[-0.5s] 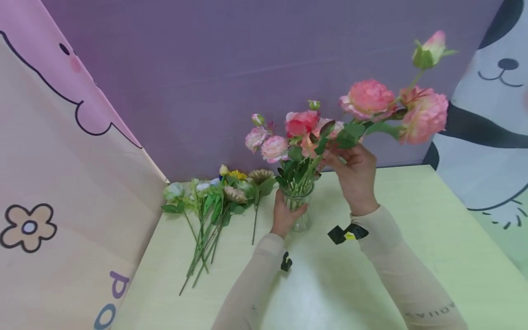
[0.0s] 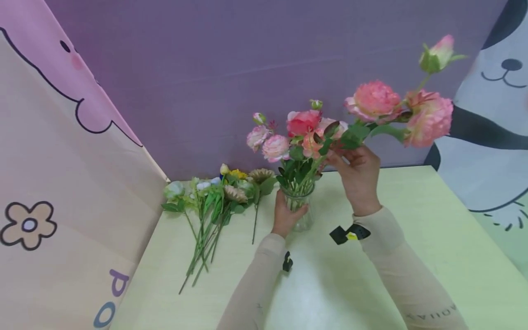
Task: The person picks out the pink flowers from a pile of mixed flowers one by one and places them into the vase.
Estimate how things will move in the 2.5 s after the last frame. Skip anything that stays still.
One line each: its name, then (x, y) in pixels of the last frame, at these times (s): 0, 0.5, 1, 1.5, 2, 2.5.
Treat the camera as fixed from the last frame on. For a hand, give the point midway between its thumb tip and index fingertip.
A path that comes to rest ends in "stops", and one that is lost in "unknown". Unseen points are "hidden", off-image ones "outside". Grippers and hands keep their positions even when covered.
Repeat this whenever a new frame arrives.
pink peony stem with two blooms and a bud: (377, 105) (383, 106) (381, 110) (364, 118) (350, 126) (335, 137)
right hand: (330, 147) (333, 147) (332, 149) (325, 155) (319, 161) (313, 172)

